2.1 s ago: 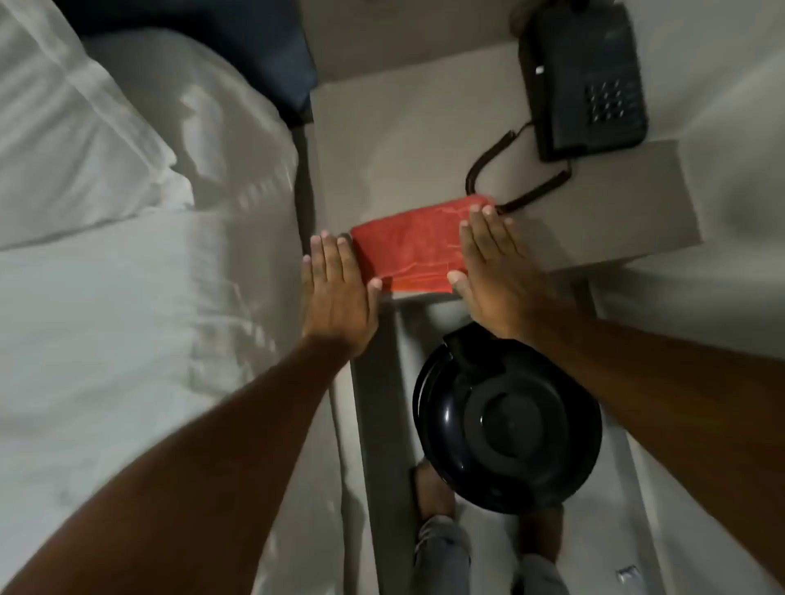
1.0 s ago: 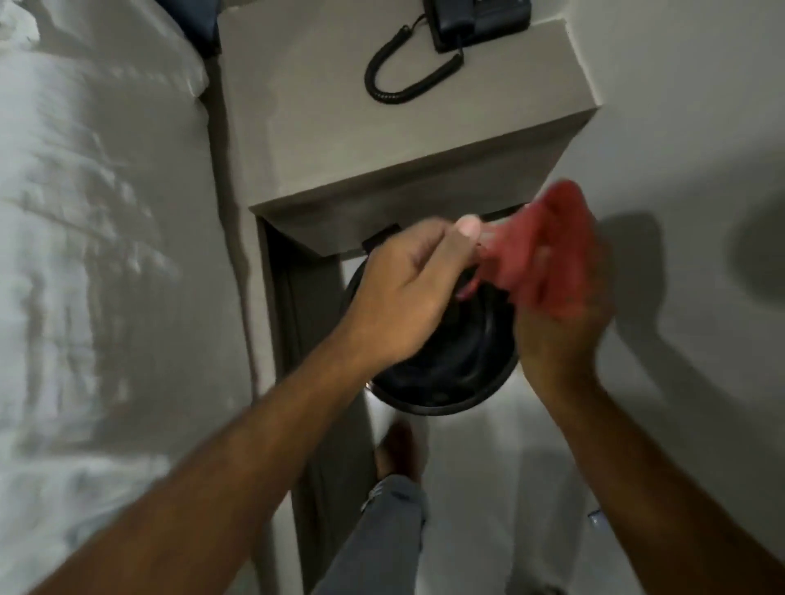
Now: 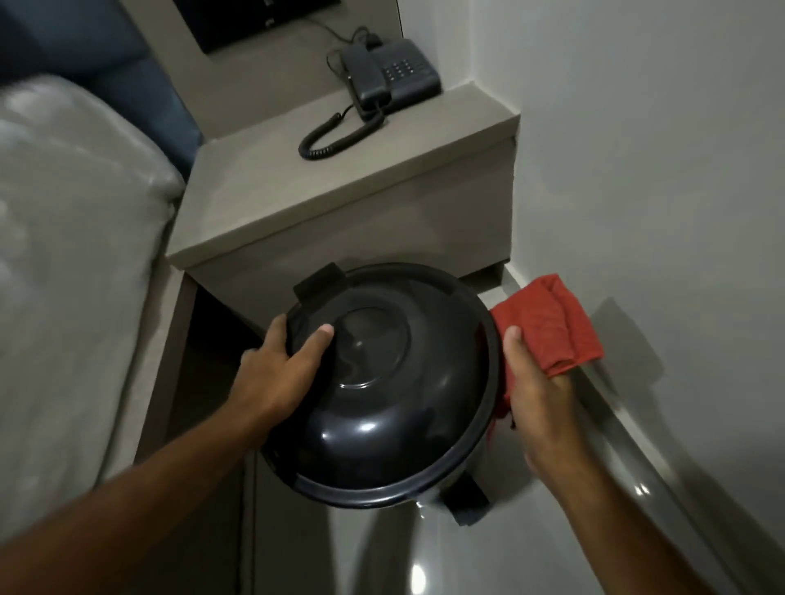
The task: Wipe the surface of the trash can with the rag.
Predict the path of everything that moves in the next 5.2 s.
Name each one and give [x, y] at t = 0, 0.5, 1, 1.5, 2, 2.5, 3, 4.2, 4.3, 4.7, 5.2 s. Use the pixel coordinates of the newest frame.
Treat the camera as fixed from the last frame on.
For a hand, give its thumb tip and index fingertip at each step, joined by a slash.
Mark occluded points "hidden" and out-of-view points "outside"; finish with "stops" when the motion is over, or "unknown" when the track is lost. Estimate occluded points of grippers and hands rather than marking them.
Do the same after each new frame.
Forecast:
red rag: [548, 328] [393, 286] [371, 261] [520, 284] [482, 337] [439, 266] [407, 238] [521, 341] [522, 337] [578, 347] [584, 324]
black lidded trash can: [383, 386] [428, 382] [386, 384] [384, 383] [389, 375] [378, 360] [378, 361] [421, 373] [422, 373] [433, 383] [437, 402]
left hand: [326, 321]/[289, 310] [316, 349]/[342, 375] [274, 335]/[313, 347] [277, 335]/[311, 350] [284, 337]/[311, 352] [274, 329]/[301, 338] [278, 332]/[304, 340] [378, 456]/[387, 317] [376, 434]/[383, 303] [386, 351]/[377, 291] [365, 350]/[352, 339]
right hand: [502, 327]/[495, 312] [371, 314]/[396, 235] [366, 277]/[388, 219] [485, 289]/[461, 293] [450, 330]/[460, 298] [428, 242]/[402, 276] [393, 217]/[377, 258] [506, 336]/[482, 353] [515, 333]/[491, 344] [604, 342]/[593, 330] [616, 312]/[605, 300]

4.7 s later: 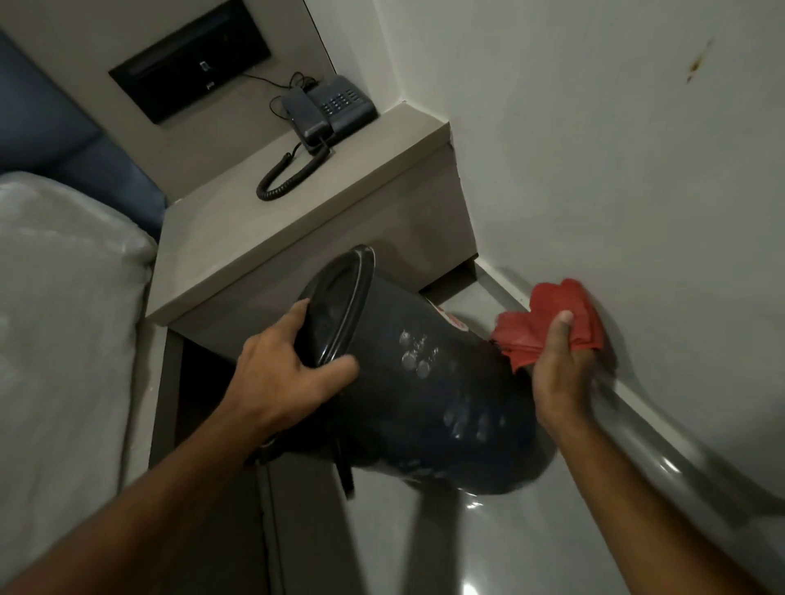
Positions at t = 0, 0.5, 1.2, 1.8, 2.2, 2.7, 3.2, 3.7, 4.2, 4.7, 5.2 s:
red rag: [547, 323] [546, 300] [464, 290] [523, 349] [534, 363] [530, 364] [397, 362] [415, 370] [400, 337] [464, 386] [474, 399]
black lidded trash can: [411, 383] [419, 400] [391, 405] [383, 414] [345, 413] [357, 416] [356, 419] [347, 411] [345, 414] [362, 392] [353, 390]
left hand: [356, 360]/[341, 308] [336, 363]/[328, 357] [325, 355]/[301, 310] [293, 374]/[279, 318] [254, 364]/[236, 345] [283, 344]/[260, 350] [337, 333]/[318, 278] [321, 317]/[301, 278] [318, 377]/[296, 287] [333, 306]/[300, 258] [326, 305]/[295, 259]
right hand: [567, 312]/[557, 304] [569, 283]/[560, 274] [485, 253]/[461, 272] [532, 327]/[532, 335] [565, 330]/[573, 348] [529, 359]/[523, 363] [349, 355]/[366, 311] [370, 364]/[391, 328] [369, 317]/[363, 316] [440, 397]/[465, 350] [453, 399]/[480, 363]

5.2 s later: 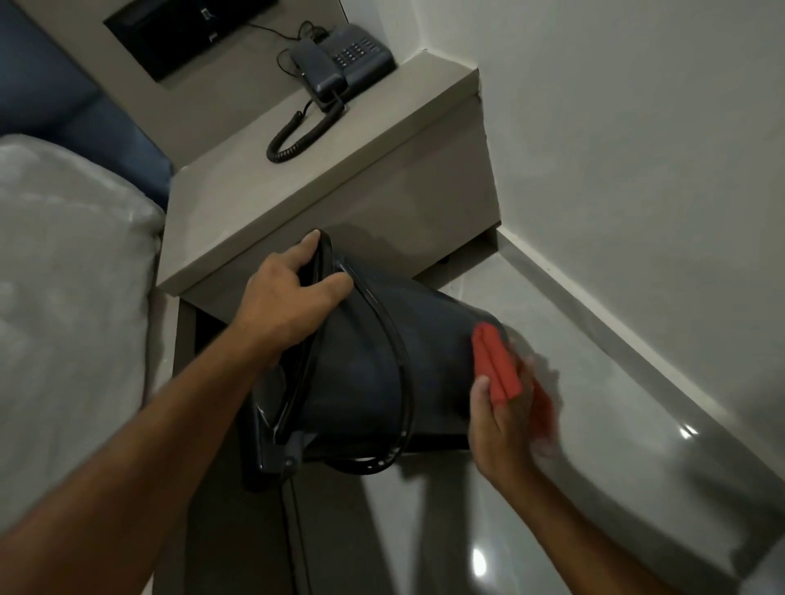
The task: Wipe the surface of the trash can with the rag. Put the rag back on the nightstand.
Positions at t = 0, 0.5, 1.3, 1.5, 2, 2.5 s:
red rag: [503, 372] [548, 344] [492, 119] [424, 108] [100, 25] [195, 166]
black lidded trash can: [374, 362] [391, 361] [380, 352] [363, 358] [322, 343] [322, 343]
left hand: [348, 270]/[312, 221] [374, 293]/[348, 224] [440, 469]/[475, 366] [408, 460]/[444, 370] [41, 64]/[89, 99] [165, 185]/[175, 166]
right hand: [481, 371]/[509, 334] [556, 326]/[558, 335] [510, 52]/[484, 88] [432, 33]/[438, 67] outside [220, 155]/[238, 152]

